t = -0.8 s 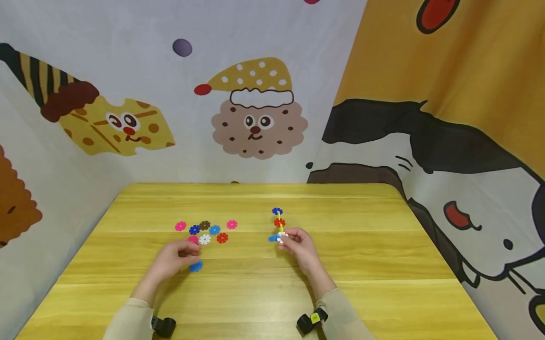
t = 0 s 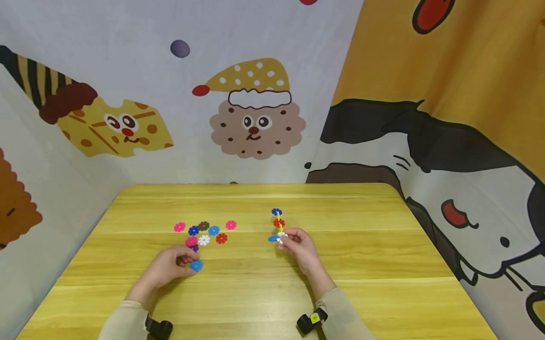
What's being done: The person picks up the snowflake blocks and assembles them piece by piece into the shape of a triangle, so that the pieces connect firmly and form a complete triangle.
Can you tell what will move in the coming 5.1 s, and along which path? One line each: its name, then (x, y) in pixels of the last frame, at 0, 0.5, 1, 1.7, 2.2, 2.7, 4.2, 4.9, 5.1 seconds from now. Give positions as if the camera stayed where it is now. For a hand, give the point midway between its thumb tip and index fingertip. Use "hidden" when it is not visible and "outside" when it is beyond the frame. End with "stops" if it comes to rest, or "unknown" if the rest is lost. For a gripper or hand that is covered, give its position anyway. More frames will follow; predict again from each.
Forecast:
light blue snowflake block: (196, 265) (196, 265) (207, 259) (257, 240) (260, 238) (263, 240) (273, 238) stops
left hand: (197, 268) (197, 268) (209, 261) (258, 241) (261, 240) (263, 242) (245, 240) (191, 240) (192, 241)

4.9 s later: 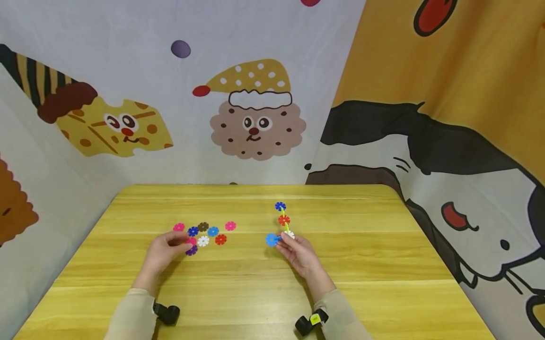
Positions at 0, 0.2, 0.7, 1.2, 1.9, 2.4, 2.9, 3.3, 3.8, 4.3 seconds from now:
pink snowflake block: (192, 242) (191, 242) (191, 242) (195, 237) (250, 242) (261, 239) (264, 239) (266, 236) stops
left hand: (191, 241) (191, 243) (191, 244) (196, 239) (251, 243) (261, 240) (264, 240) (266, 238) (267, 238) (221, 238)

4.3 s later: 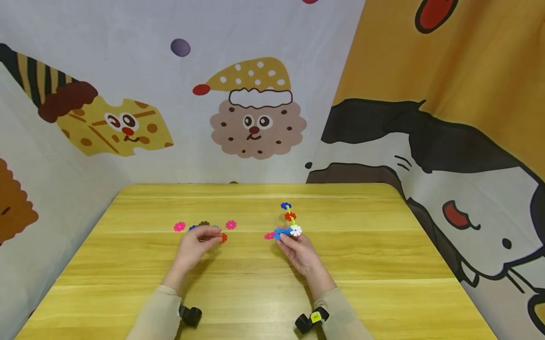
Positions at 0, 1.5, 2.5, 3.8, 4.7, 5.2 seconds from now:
purple snowflake block: hidden (192, 249) (195, 248) (258, 239) (262, 238) (263, 240)
left hand: (221, 237) (193, 251) (197, 249) (259, 240) (263, 240) (264, 241)

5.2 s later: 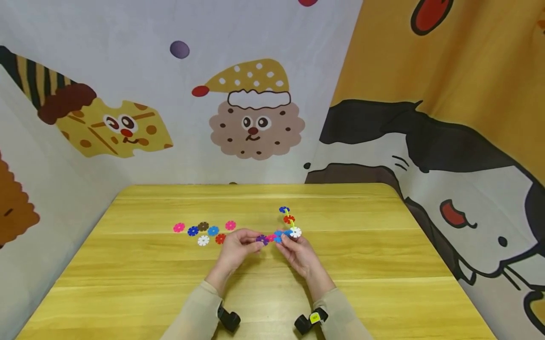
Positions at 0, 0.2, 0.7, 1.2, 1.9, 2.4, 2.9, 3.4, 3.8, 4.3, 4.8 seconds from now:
white snowflake block: (204, 241) (204, 241) (204, 241) (204, 241) (204, 241) (204, 241) (204, 243) (204, 244) (210, 243) (247, 242) (255, 240)
left hand: (264, 242) (263, 240) (265, 239) (263, 240) (207, 235) (205, 242) (205, 245) (206, 245) (211, 243) (246, 242) (256, 239)

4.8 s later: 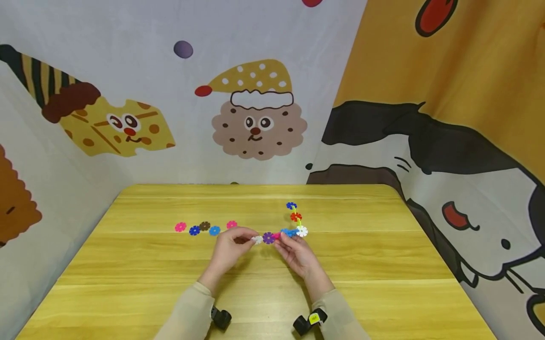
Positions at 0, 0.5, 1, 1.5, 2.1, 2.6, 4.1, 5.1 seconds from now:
multicolored snowflake block assembly: (296, 221) (296, 221) (296, 222) (296, 222) (299, 220) (298, 219) (291, 220) (288, 238)
light blue snowflake block: (285, 232) (285, 233) (285, 233) (286, 234) (287, 232) (286, 230) (278, 234) (269, 249)
pink snowflake block: (277, 236) (277, 236) (277, 237) (277, 237) (278, 234) (277, 232) (268, 235) (261, 248)
purple snowflake block: (268, 238) (268, 238) (268, 239) (269, 239) (269, 236) (268, 234) (259, 236) (252, 245)
white snowflake block: (257, 240) (258, 241) (259, 241) (259, 241) (255, 232) (259, 235) (252, 235) (244, 244)
left hand: (258, 239) (259, 240) (260, 241) (261, 241) (257, 231) (259, 235) (253, 238) (247, 246)
right hand: (283, 236) (283, 236) (282, 237) (282, 238) (282, 236) (283, 234) (288, 231) (292, 219)

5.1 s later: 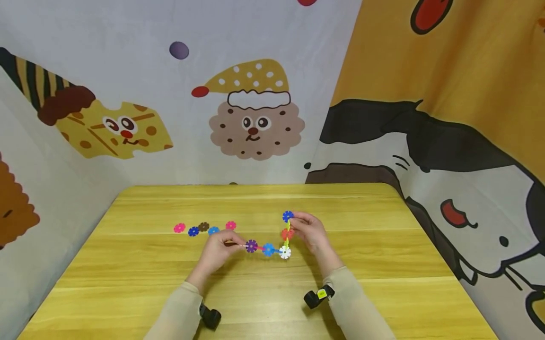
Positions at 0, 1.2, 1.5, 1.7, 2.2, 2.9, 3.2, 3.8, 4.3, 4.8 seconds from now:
pink snowflake block: (179, 228) (179, 228) (179, 228) (179, 228) (179, 229) (179, 231) (179, 235) (183, 241) (230, 226) (271, 224)
left hand: (246, 247) (237, 243) (228, 232) (225, 227) (200, 224) (182, 232) (181, 235) (184, 239) (230, 228) (270, 225)

